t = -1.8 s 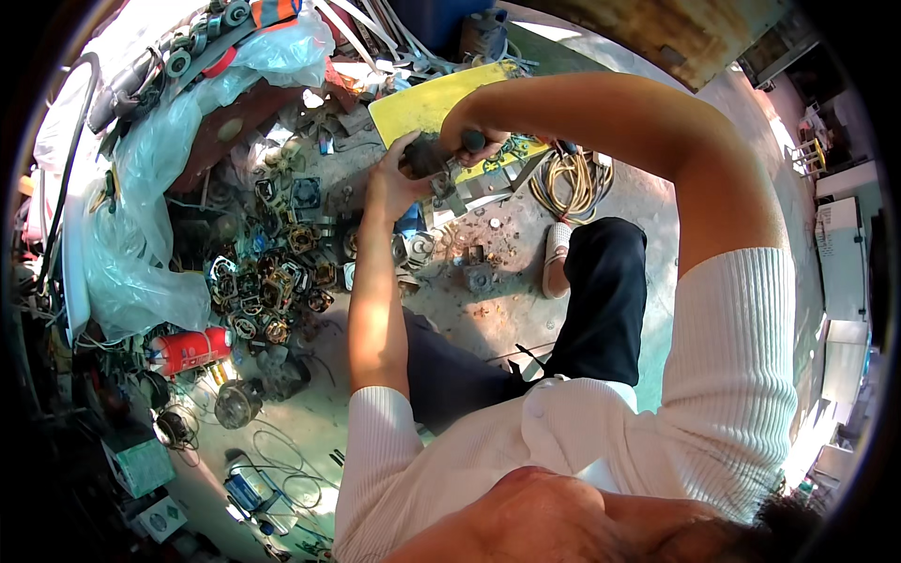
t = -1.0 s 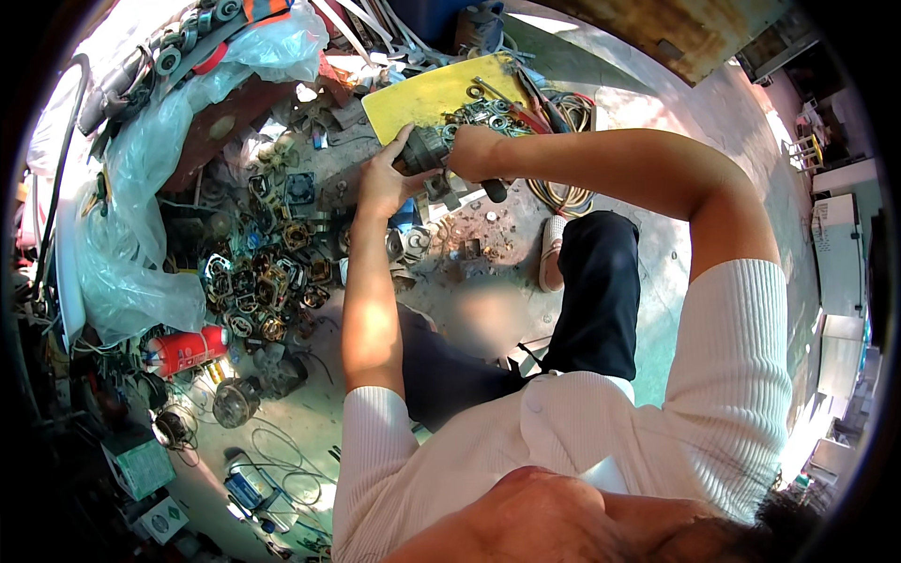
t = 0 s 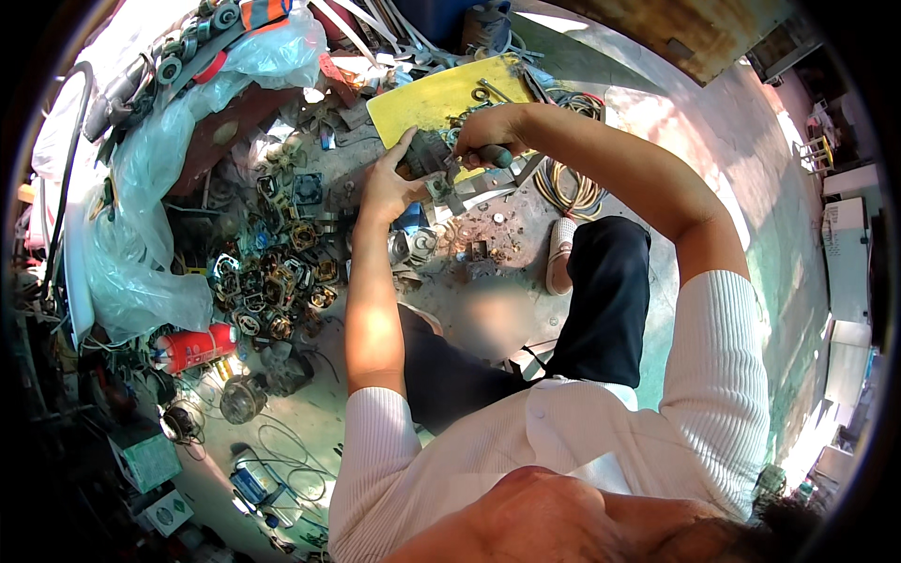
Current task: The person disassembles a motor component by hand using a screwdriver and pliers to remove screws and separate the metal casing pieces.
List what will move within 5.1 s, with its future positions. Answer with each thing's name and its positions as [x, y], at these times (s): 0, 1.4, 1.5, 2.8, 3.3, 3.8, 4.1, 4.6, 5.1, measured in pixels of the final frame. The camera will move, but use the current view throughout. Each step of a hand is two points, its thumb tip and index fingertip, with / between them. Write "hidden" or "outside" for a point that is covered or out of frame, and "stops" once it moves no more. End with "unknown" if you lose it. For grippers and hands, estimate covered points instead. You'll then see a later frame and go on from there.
green-handled ratchet wrench: [479, 155] [479, 84] [482, 84] [355, 172] [357, 167] [338, 173] [345, 164] [354, 163] [359, 156]
red-handled screwdriver: hidden hidden hidden [516, 104] [528, 123] [496, 140] [496, 143] stops
left hand: [439, 177]/[412, 130] [434, 178]/[404, 131] [433, 173]/[404, 132] [383, 164]/[376, 149] [399, 170]/[399, 155] [376, 164]/[389, 175] [361, 170]/[376, 182] [418, 170]/[387, 165] [424, 171]/[393, 164]
right hand: [450, 153]/[459, 163] [480, 83]/[478, 69] [485, 80]/[485, 66] [533, 116]/[546, 106] [567, 79]/[559, 93] [538, 100]/[530, 111] [536, 103]/[524, 121] [542, 107]/[526, 120] [550, 121]/[537, 115]

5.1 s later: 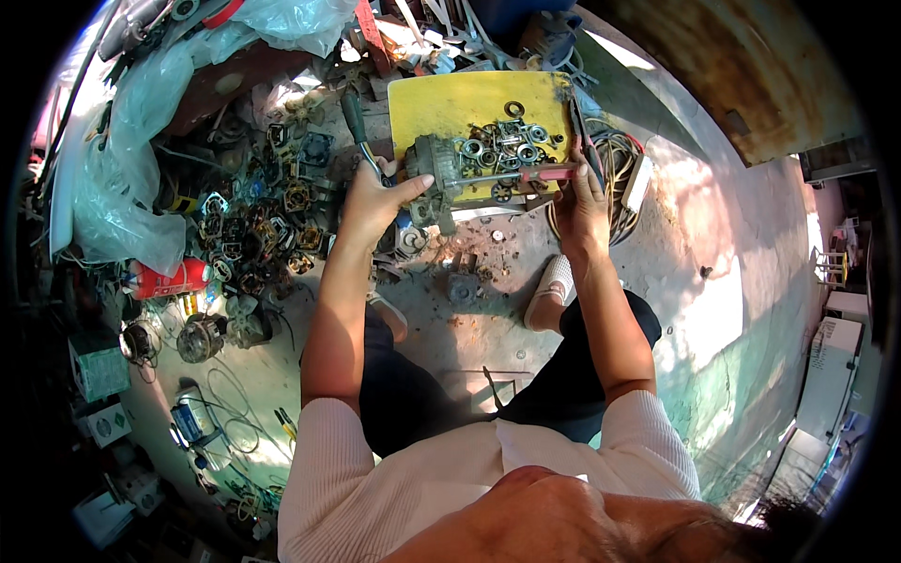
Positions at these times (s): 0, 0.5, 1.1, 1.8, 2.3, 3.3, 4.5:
left hand: [427, 179]/[398, 159] [411, 166]/[392, 161] [404, 176]/[383, 170] [414, 185]/[391, 172] [418, 184]/[395, 175] stops

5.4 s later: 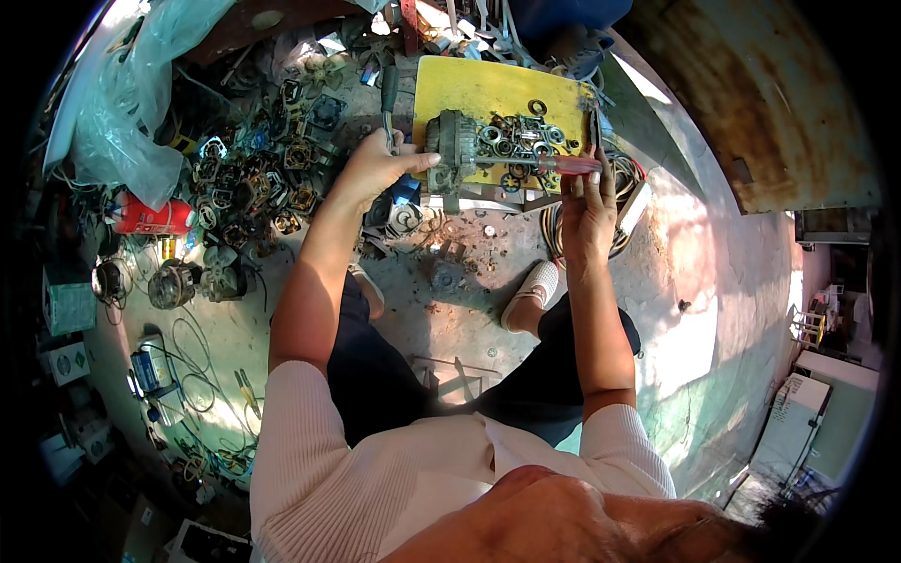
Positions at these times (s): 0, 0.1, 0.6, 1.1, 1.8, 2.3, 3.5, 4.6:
green-handled ratchet wrench: [387, 114] [387, 114] [385, 111] [383, 111] [384, 111] [385, 110] [390, 119] [415, 145]
left hand: [435, 158]/[406, 141] [432, 159]/[406, 142] [427, 162]/[407, 138] [420, 160]/[402, 143] [425, 159]/[402, 143] [425, 157]/[400, 144] [415, 156]/[413, 144] [422, 166]/[424, 146]

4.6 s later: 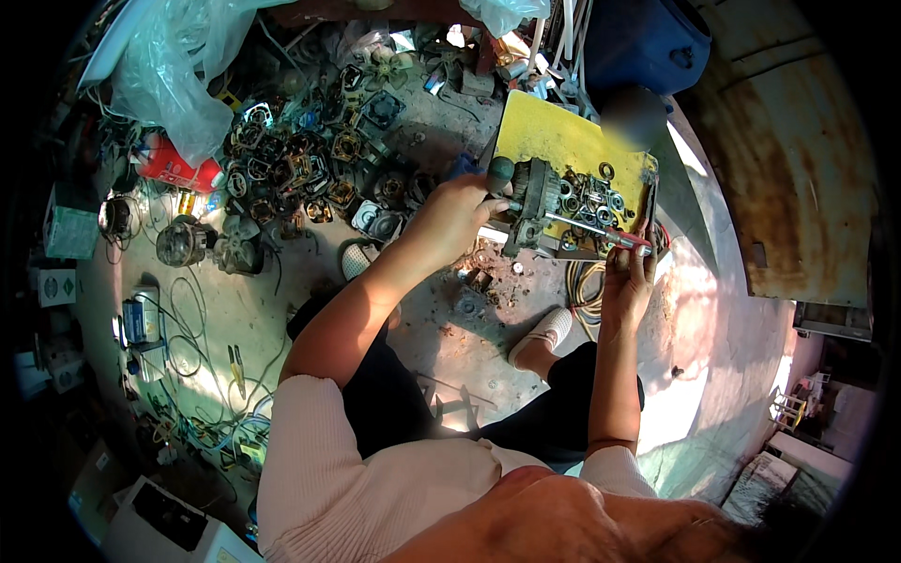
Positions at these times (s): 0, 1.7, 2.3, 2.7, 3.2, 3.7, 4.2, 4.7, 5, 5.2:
green-handled ratchet wrench: [497, 183] [471, 188] [457, 180] stops
left hand: [500, 206]/[505, 186] [491, 204]/[489, 183] [478, 201]/[487, 181] stops
right hand: [642, 247]/[650, 230] [644, 246]/[650, 227] [647, 246]/[646, 225] [645, 243]/[645, 224] [651, 242]/[649, 221] [660, 244]/[655, 219] [655, 248]/[659, 221] stops

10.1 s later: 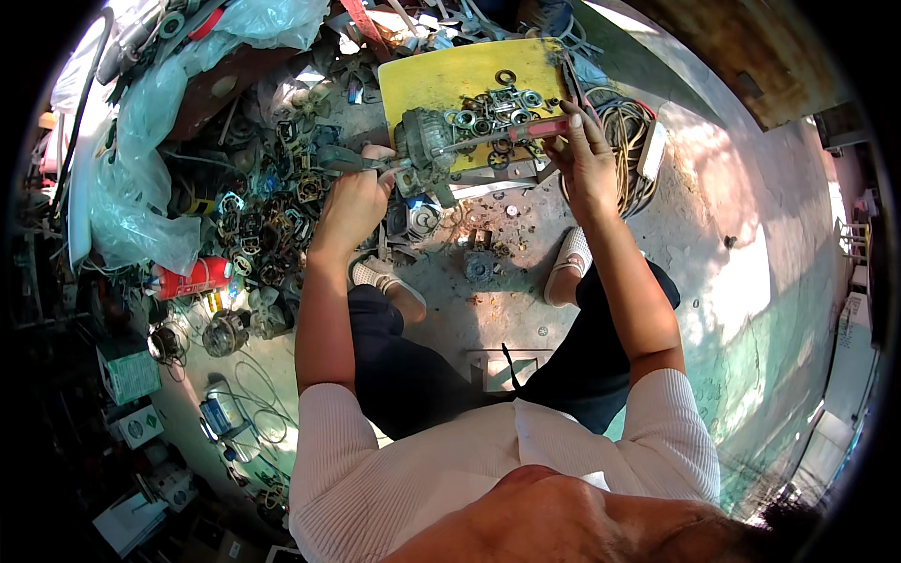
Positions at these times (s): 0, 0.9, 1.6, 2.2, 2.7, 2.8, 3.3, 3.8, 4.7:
right hand: [569, 119]/[562, 105] [553, 110]/[546, 104] [536, 113]/[534, 114] [538, 102]/[533, 117] [536, 111]/[538, 132] [535, 108]/[537, 132] [539, 112]/[534, 121] [538, 120]/[534, 114] [536, 126]/[531, 117]

